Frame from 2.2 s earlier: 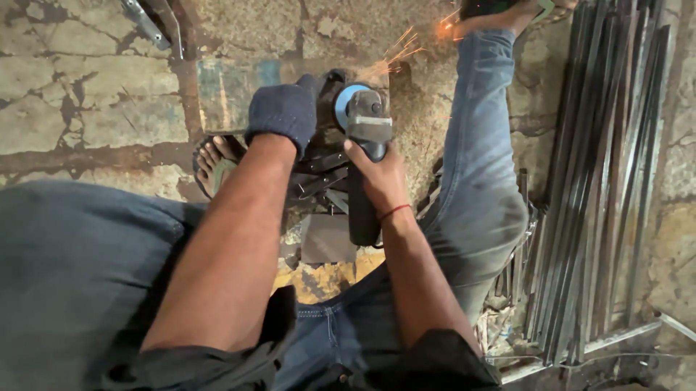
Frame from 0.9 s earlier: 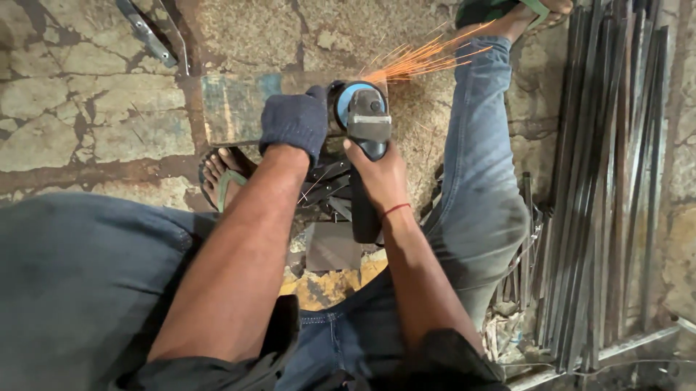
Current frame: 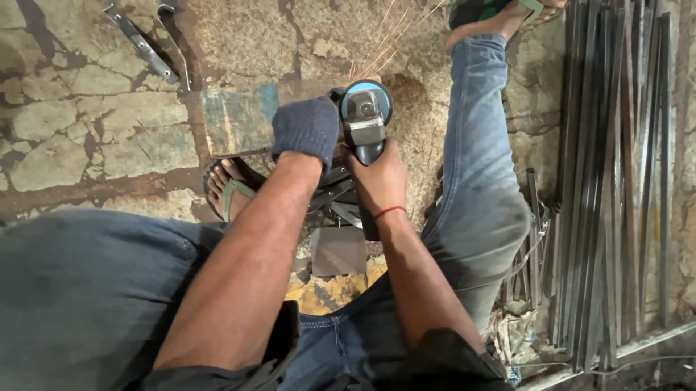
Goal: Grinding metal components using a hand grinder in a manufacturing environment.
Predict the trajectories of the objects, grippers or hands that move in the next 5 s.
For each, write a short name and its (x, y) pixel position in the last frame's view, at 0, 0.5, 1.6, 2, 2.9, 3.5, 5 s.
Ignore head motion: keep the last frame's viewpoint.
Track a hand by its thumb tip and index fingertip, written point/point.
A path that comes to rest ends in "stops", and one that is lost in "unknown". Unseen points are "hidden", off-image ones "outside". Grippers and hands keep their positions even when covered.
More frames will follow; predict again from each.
angle grinder with blue disc: (369, 150) (377, 153) (387, 150) (390, 149) (375, 156) (363, 156) (351, 158)
bent metal strip bracket: (335, 100) (328, 94) (279, 88) (302, 124) (307, 106) (306, 108) (301, 108)
left hand: (323, 108)/(319, 118) (312, 97)/(306, 112) (293, 101)/(285, 112) (283, 100)/(275, 113) (283, 101)/(285, 105) (281, 103)/(283, 106) (274, 103)/(277, 107)
right hand: (349, 153)/(379, 147) (358, 146)/(382, 146) (377, 135)/(380, 143) (380, 133)/(383, 137) (363, 138)/(366, 143) (361, 135)/(356, 152) (335, 144)/(341, 150)

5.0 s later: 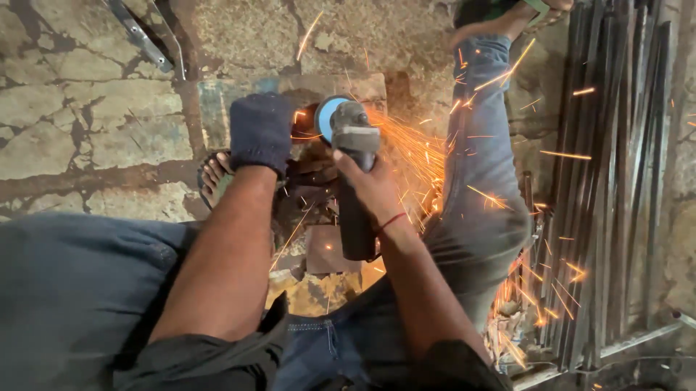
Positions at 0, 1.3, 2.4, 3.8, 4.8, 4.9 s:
angle grinder with blue disc: (356, 168) (378, 175) (378, 160) (397, 183) (392, 175) (391, 182)
bent metal strip bracket: (304, 115) (307, 111) (308, 105) (329, 114) stops
left hand: (278, 110)/(280, 114) (274, 99)/(279, 101) (284, 102)/(285, 105) (310, 112)/(308, 108) stops
right hand: (340, 155)/(344, 160) (372, 154)/(372, 161) (375, 141)/(371, 158) (402, 157)/(393, 164) (396, 153)/(386, 164) (392, 160)/(383, 166)

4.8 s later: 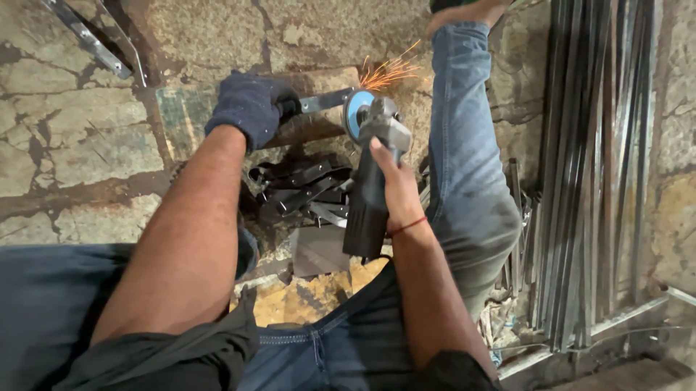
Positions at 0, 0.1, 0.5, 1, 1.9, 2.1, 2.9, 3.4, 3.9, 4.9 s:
angle grinder with blue disc: (375, 166) (374, 174) (379, 172) (389, 169) (383, 165) (377, 153) (351, 129) (342, 145) (375, 137) (379, 136)
bent metal strip bracket: (307, 105) (306, 107) (306, 104) (304, 102) (305, 97) (304, 94) (292, 95) (293, 98) (305, 90) (308, 98)
left hand: (286, 108)/(293, 104) (287, 106)/(291, 103) (291, 107)/(295, 104) (287, 108)/(295, 81) (281, 106)/(271, 86) (272, 108)/(264, 80) (269, 86)/(270, 86) (271, 89)/(270, 89) (265, 88)/(267, 81) (267, 91)/(265, 83)
right hand: (377, 144)/(369, 156) (374, 151)/(366, 158) (376, 148)/(372, 156) (387, 145)/(381, 153) (374, 145)/(376, 148) (360, 142)/(374, 145) (329, 120)/(361, 123) (315, 139)/(346, 137) (363, 119)/(366, 128) (360, 118)/(384, 125)

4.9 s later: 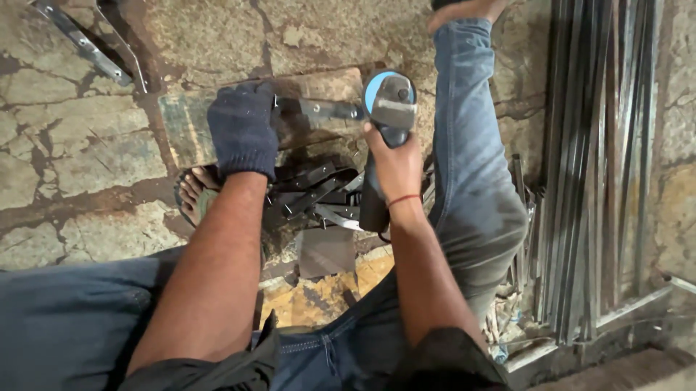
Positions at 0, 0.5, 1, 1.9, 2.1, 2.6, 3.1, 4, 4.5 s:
angle grinder with blue disc: (386, 143) (380, 152) (374, 158) (380, 153) (389, 157) (357, 155) (350, 151) (422, 148) (405, 144)
bent metal strip bracket: (312, 108) (310, 107) (309, 109) (310, 105) (311, 105) (307, 105) (304, 106) (345, 104) (282, 83)
left hand: (271, 102)/(268, 94) (262, 103)/(262, 98) (261, 101)/(260, 96) (266, 102)/(265, 97) (262, 99)/(263, 93) (266, 102)/(264, 94) (271, 99)/(270, 96) (335, 104)/(330, 99) (258, 63)/(262, 72)
right hand: (367, 127)/(391, 132) (366, 137)/(382, 144) (360, 141)/(367, 146) (362, 136)/(368, 143) (378, 136)/(384, 149) (334, 148)/(365, 149) (324, 145)/(365, 143) (411, 131)/(418, 130) (392, 128)/(400, 123)

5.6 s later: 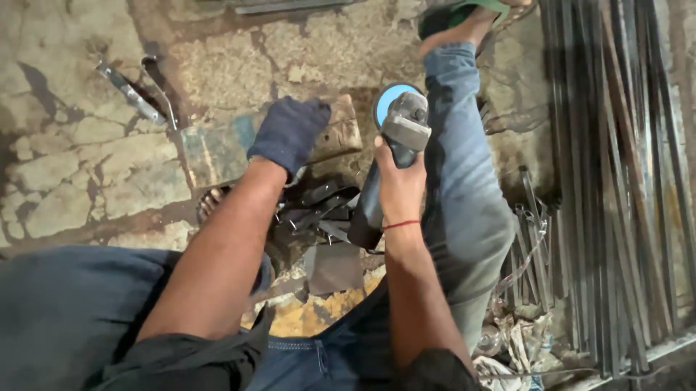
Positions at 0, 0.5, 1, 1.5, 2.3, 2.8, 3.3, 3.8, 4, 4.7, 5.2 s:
angle grinder with blue disc: (394, 159) (391, 160) (374, 160) (346, 163) (315, 168) (316, 171) (315, 175) (316, 172) (317, 171) (387, 170) (395, 169)
bent metal strip bracket: (318, 113) (304, 143) (300, 132) (291, 135) (333, 125) (343, 149) (345, 148) (347, 147) (347, 148) (321, 145) (305, 148)
left hand: (309, 119)/(323, 105) (278, 120)/(274, 120) (276, 133)/(258, 134) (267, 127)/(260, 130) (274, 140)/(268, 132) (276, 142)/(268, 135) (272, 137)/(268, 132) (278, 139)/(270, 134) (277, 141)/(270, 135) (267, 123)/(280, 151) (325, 147)/(327, 169)
right hand: (380, 142)/(395, 135) (375, 141)/(394, 137) (354, 146)/(372, 142) (322, 159)/(353, 156) (288, 166)/(331, 158) (292, 167)/(327, 160) (295, 171)/(328, 160) (292, 165)/(325, 159) (295, 166)/(330, 160) (371, 158)/(385, 157) (381, 154)/(392, 147)

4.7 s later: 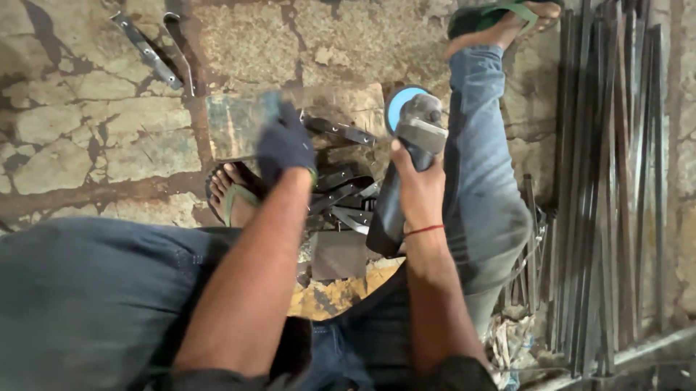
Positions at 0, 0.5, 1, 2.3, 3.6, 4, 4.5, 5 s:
angle grinder with blue disc: (408, 163) (418, 162) (409, 155) (356, 161) (384, 164) (392, 161) (398, 164) (396, 164)
bent metal strip bracket: (337, 129) (318, 130) (328, 111) (309, 124) (305, 106) (280, 105) (267, 121) (278, 125)
left hand: (286, 98)/(292, 130) (338, 132)/(335, 155) (324, 137)/(316, 142) (296, 122)/(295, 124) (309, 128)/(288, 125) (294, 118)/(288, 139) (296, 117)/(320, 140) (313, 129)/(306, 145)
right hand: (395, 149)/(406, 150) (409, 146)/(417, 140) (400, 139)/(409, 136) (331, 160)/(365, 153) (365, 149)/(387, 153) (375, 149)/(396, 153) stops

